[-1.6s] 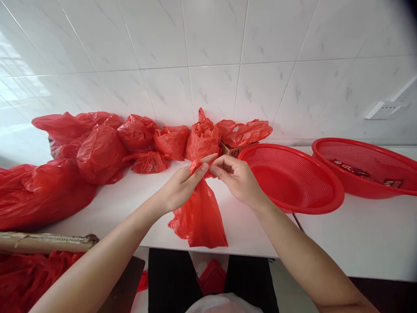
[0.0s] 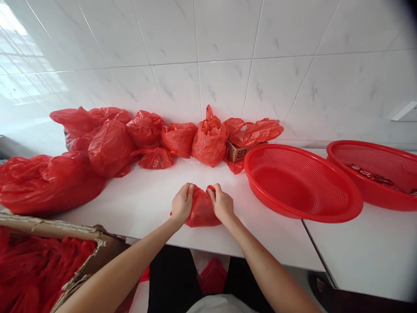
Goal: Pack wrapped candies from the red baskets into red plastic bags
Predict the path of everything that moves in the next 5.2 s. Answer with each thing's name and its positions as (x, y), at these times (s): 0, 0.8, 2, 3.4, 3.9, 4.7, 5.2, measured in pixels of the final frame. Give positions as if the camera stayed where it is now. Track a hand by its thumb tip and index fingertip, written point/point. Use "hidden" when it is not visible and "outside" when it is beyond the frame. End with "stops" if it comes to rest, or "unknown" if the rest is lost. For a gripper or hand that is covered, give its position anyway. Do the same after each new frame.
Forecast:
red plastic bag with candies: (202, 209) (207, 199) (203, 202) outside (20, 264) (145, 175) (157, 163)
left hand: (190, 185)/(194, 191) (191, 185)/(191, 188) (174, 189)/(174, 189) outside (16, 259)/(13, 265) (136, 169)/(136, 167) (153, 163)/(154, 160)
right hand: (210, 188)/(212, 192) (224, 182)/(225, 185) (226, 180)/(226, 184) (223, 189)/(228, 189) unknown

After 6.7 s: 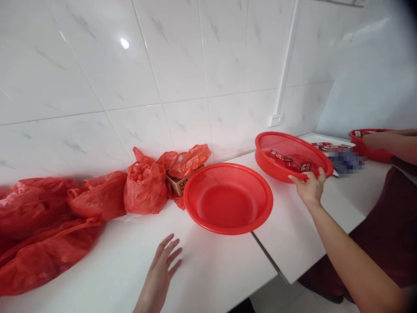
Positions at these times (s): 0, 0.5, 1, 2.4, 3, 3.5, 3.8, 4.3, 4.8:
red plastic basket: (228, 198) (248, 198) (243, 188) stops
red plastic basket: (292, 157) (272, 157) (185, 239) (196, 227) stops
red plastic bag: (192, 160) (192, 160) (192, 160) (189, 162) (190, 195) (134, 294) (143, 283) (140, 303) (135, 312)
small crumpled red plastic bag: hidden hidden hidden hidden hidden outside (124, 310) (172, 159) (178, 175)
red and dark wrapped candies: hidden (284, 156) (200, 221) (222, 212) (222, 212) (222, 212) (222, 212) (229, 207) (233, 203)
small red and gold wrapped candy: hidden hidden (224, 241) (244, 227) stops
left hand: (169, 239)/(172, 235) (230, 216)/(230, 209) (168, 247)/(169, 241) (151, 228)/(146, 215) (139, 245)/(141, 225) outside/(29, 310) outside outside outside
right hand: (291, 173)/(299, 173) (302, 193)/(309, 186) (241, 251)/(245, 244) (184, 160)/(187, 154) (183, 180)/(180, 189) (136, 242)/(136, 239) outside (162, 177)/(171, 159) (226, 211)/(223, 194)

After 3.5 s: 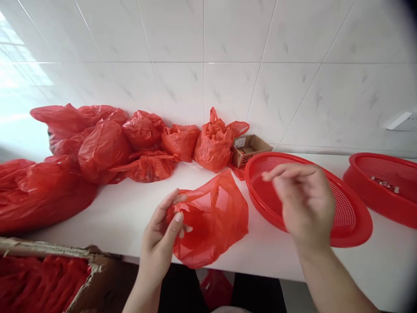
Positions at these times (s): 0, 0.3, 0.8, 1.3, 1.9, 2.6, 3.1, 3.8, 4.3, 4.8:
red plastic bag: (210, 219) (211, 216) (210, 228) (216, 231) (221, 230) (217, 230) (230, 240) (228, 243) (228, 241) (231, 237)
small crumpled red plastic bag: (194, 228) (191, 224) (250, 126) (248, 145) stops
red and dark wrapped candies: (313, 198) (313, 198) (307, 197) (303, 196) (277, 191) (210, 251) (218, 248) (221, 248) (216, 249) (220, 242)
red and white wrapped candy: hidden hidden hidden hidden hidden (262, 199) (262, 199) (262, 190) (217, 260) (222, 254)
left hand: (177, 212)/(172, 191) (177, 220)/(171, 199) (174, 228)/(168, 206) (180, 231)/(176, 207) (185, 229)/(181, 205) (179, 251)/(174, 216) (194, 257)/(187, 222) (182, 262)/(172, 232) (189, 257)/(180, 224) (199, 233)/(196, 196)
right hand: (268, 183)/(271, 181) (191, 238)/(192, 228) (255, 139)/(265, 124) (293, 200)/(289, 182) (272, 183)/(262, 175) (227, 233)/(211, 220) (268, 228)/(257, 215) (262, 194)/(263, 193) (229, 226)/(225, 237) (277, 184)/(277, 176)

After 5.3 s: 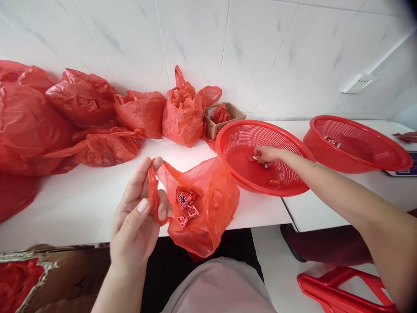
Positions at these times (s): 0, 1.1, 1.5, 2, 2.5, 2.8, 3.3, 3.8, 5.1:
red plastic bag: (201, 205) (184, 211) (184, 212) (187, 212) (189, 212) (193, 220) (192, 215) (194, 215) (182, 177)
red and dark wrapped candies: (184, 200) (169, 208) (165, 208) (167, 212) (173, 210) (173, 212) (174, 214) (176, 212) hidden
red and white wrapped candy: (188, 216) (180, 221) (175, 222) (177, 222) (182, 225) hidden hidden hidden hidden
red patterned wrapped candies: (262, 161) (196, 200) (169, 237) (170, 243) (177, 243) (180, 238) (181, 239) (181, 236) hidden
small red and gold wrapped candy: (275, 183) (275, 183) (275, 183) (263, 178) hidden hidden hidden hidden hidden
left hand: (147, 196)/(149, 160) (116, 231)/(119, 186) (123, 237)/(125, 189) (133, 233)/(134, 187) (126, 226)/(112, 190) (130, 231)/(126, 208) (113, 236)/(124, 239) (117, 236)/(131, 239) outside/(19, 121)
right hand: (254, 165)/(253, 158) (189, 192)/(184, 182) (228, 155)/(225, 150) (255, 174)/(256, 174) (210, 205)/(201, 203) (219, 223)/(211, 215) (197, 214)/(193, 212) (204, 229)/(197, 220) (253, 123)/(258, 121)

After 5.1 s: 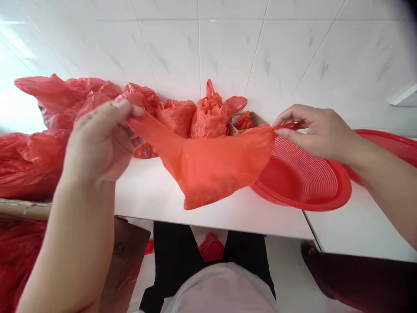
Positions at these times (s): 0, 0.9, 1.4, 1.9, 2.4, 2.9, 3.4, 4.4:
red plastic bag: hidden hidden hidden (202, 200) (191, 187) (192, 184) (195, 173) (196, 175)
left hand: (125, 109)/(134, 116) (216, 141)/(219, 154) (212, 162)/(207, 171) (187, 165)/(204, 157) (163, 195)/(169, 199) (186, 165)/(186, 168) stops
right hand: (278, 129)/(283, 127) (209, 139)/(204, 126) (211, 154)/(207, 143) (200, 161)/(193, 163) (217, 155)/(217, 164) (205, 172)/(205, 171) (213, 167)/(212, 165) (190, 178)/(190, 167)

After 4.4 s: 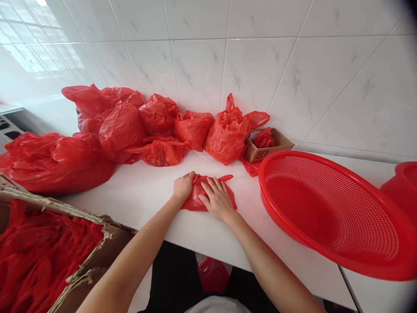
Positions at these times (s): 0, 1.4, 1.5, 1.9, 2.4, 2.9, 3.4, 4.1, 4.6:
red plastic basket: (403, 187) (403, 187) (403, 187) (403, 187) (403, 187) (403, 187) outside outside (304, 207)
red plastic basket: (338, 214) (338, 214) (338, 214) (338, 214) (338, 214) (338, 214) (338, 214) outside hidden
red plastic bag: (207, 194) (199, 193) (201, 194) (205, 203) (157, 158) (160, 161) stops
left hand: (197, 179)/(194, 178) (180, 173)/(176, 172) (177, 168)/(176, 164) (210, 189)/(205, 190) (163, 151)/(158, 147) (216, 172)/(215, 162) (197, 209)/(192, 199) (322, 221)/(304, 196) (268, 233)/(268, 218)
right hand: (199, 194)/(201, 182) (223, 178)/(221, 187) (225, 177)/(226, 187) (237, 172)/(234, 182) (228, 177)/(228, 181) (238, 220)/(233, 216) outside outside (416, 278)/(410, 271)

